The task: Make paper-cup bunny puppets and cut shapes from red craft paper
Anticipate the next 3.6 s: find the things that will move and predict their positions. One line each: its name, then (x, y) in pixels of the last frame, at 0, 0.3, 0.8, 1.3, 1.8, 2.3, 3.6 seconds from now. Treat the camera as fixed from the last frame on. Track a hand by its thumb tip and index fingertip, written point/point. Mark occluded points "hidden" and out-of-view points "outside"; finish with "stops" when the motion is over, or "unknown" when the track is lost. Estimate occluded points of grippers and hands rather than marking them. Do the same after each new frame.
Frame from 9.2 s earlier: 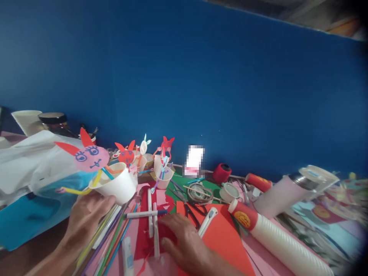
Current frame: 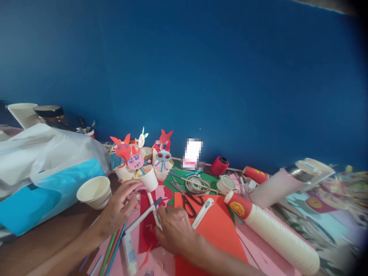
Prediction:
small pink paper scrap: (159, 192) (159, 192) (159, 192) (168, 196) (168, 219) (158, 193) (159, 198)
white marker with dark blue cap: (143, 215) (146, 227) (148, 233) (148, 233) (148, 233) (148, 233) (162, 219)
white marker: (154, 210) (154, 210) (154, 210) (154, 210) (154, 210) (154, 210) (159, 235)
white marker: (159, 223) (159, 223) (159, 223) (159, 223) (159, 223) (159, 223) (170, 260)
left hand: (139, 195)/(145, 185) (141, 194)/(149, 185) (138, 198)/(145, 189) (159, 199)/(161, 200) (169, 214)/(163, 226) (153, 192)/(152, 198) (156, 195)/(153, 202)
right hand: (158, 226)/(161, 218) (169, 247)/(169, 239) (170, 200)/(170, 202) (177, 204)/(176, 206) (180, 228)/(181, 228) (195, 201)/(195, 205) (172, 237)/(178, 238)

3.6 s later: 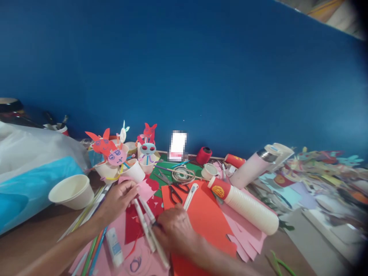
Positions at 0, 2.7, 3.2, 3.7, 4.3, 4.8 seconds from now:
black-handled scissors: (171, 186) (172, 186) (170, 186) (182, 178) (177, 181) (168, 185)
small pink paper scrap: (145, 191) (148, 199) stops
white marker with dark blue cap: (147, 210) (138, 214) stops
white marker: (143, 224) (128, 221) (128, 221) (128, 221) (128, 221) (95, 272)
white marker: (158, 245) (136, 233) (136, 233) (136, 233) (136, 233) (92, 271)
white and blue glue tube: (114, 247) (114, 247) (114, 247) (114, 247) (114, 247) outside
left hand: (141, 188)/(138, 195) (170, 265)/(167, 262) unknown
right hand: (159, 225)/(165, 225) (175, 192)/(177, 185) (175, 195)/(176, 191) (191, 192)/(176, 181) (179, 192)/(172, 182) (171, 200)/(166, 195)

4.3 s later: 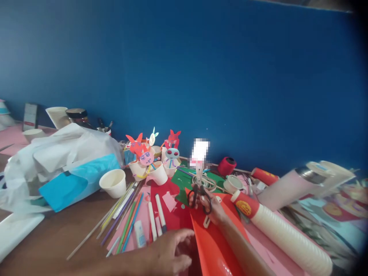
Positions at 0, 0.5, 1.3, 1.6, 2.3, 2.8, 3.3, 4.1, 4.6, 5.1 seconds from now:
black-handled scissors: (199, 186) (191, 188) (194, 190) (200, 186) (192, 193) (192, 192) (190, 197) (196, 195) (197, 193) (194, 192)
orange-red craft paper sheet: (216, 242) (216, 242) (216, 242) (216, 242) (216, 242) (216, 242) (216, 242) (216, 242) (216, 242) (207, 235)
small pink paper scrap: (170, 201) (170, 201) (170, 201) (172, 204) (170, 195) (172, 199) (171, 194) (170, 214) (166, 218) (166, 218)
white marker: (152, 220) (131, 250) (134, 239) stops
white marker: (159, 227) (125, 250) (147, 205) stops
white and blue glue tube: (140, 234) (118, 254) (138, 219) stops
left hand: (186, 266)/(201, 243) (155, 229)/(160, 239) (158, 206)/(159, 208) (168, 205)/(173, 205) (169, 192)/(171, 194) (174, 200)/(173, 199) (173, 195)/(174, 193) (176, 235)/(173, 250) (185, 270)/(190, 262) unknown
right hand: (201, 198)/(193, 187) (192, 204)/(188, 199) (194, 201)/(190, 191) (199, 198)/(196, 189) (192, 206)/(189, 193) (199, 209)/(189, 198) (191, 211)/(187, 201) (196, 205)/(193, 195) (197, 204)/(194, 194) (194, 203)/(191, 192)

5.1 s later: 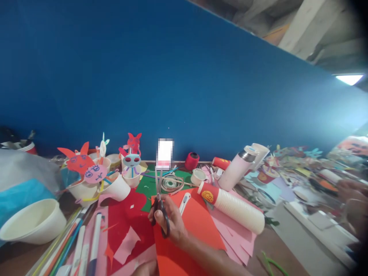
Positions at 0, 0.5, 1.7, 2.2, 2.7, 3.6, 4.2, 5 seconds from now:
black-handled scissors: (159, 200) (173, 186) (190, 244) (188, 245) (188, 245) (192, 243) (156, 215) (156, 237)
orange-red craft paper sheet: (170, 246) (158, 246) hidden (138, 244) (138, 251) (137, 266) (118, 274) (156, 230)
white utility knife: (184, 204) (184, 204) (184, 204) (182, 220) (181, 225) (210, 214) stops
right hand: (158, 214)/(155, 202) (173, 193)/(170, 188) (200, 238)/(190, 231) (193, 216)/(190, 217) (182, 246)/(178, 227) (204, 248)/(193, 245) (168, 222)/(154, 216) (176, 261)/(152, 243)

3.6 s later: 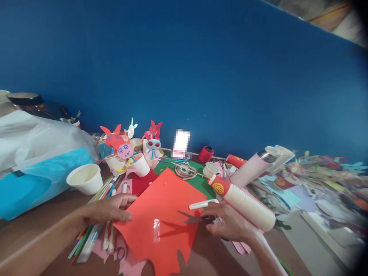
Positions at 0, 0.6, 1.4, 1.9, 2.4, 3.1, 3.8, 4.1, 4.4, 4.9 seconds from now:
black-handled scissors: (200, 219) (173, 189) (174, 204) (167, 215) (166, 201) (174, 187) (177, 189) (178, 185) (178, 190) (175, 193)
orange-red craft paper sheet: (161, 219) (151, 218) (175, 199) (178, 209) (176, 206) (174, 210) (181, 209) (172, 197) (175, 204) (176, 207)
left hand: (134, 217)/(150, 201) (126, 209)/(141, 202) (145, 201)/(153, 196) (154, 202)/(162, 192) (145, 192)/(152, 186) (150, 198)/(151, 191) (161, 182)/(160, 184) (154, 175)/(153, 176) (154, 182)/(156, 186) (153, 183)/(152, 188)
right hand: (210, 225)/(201, 221) (184, 197)/(171, 191) (190, 224)/(170, 209) (178, 232)/(164, 220) (175, 214)/(164, 211) (179, 202)/(170, 188) (175, 201)/(174, 183) (175, 201)/(176, 182) (175, 200)/(174, 184) (173, 203)/(171, 190)

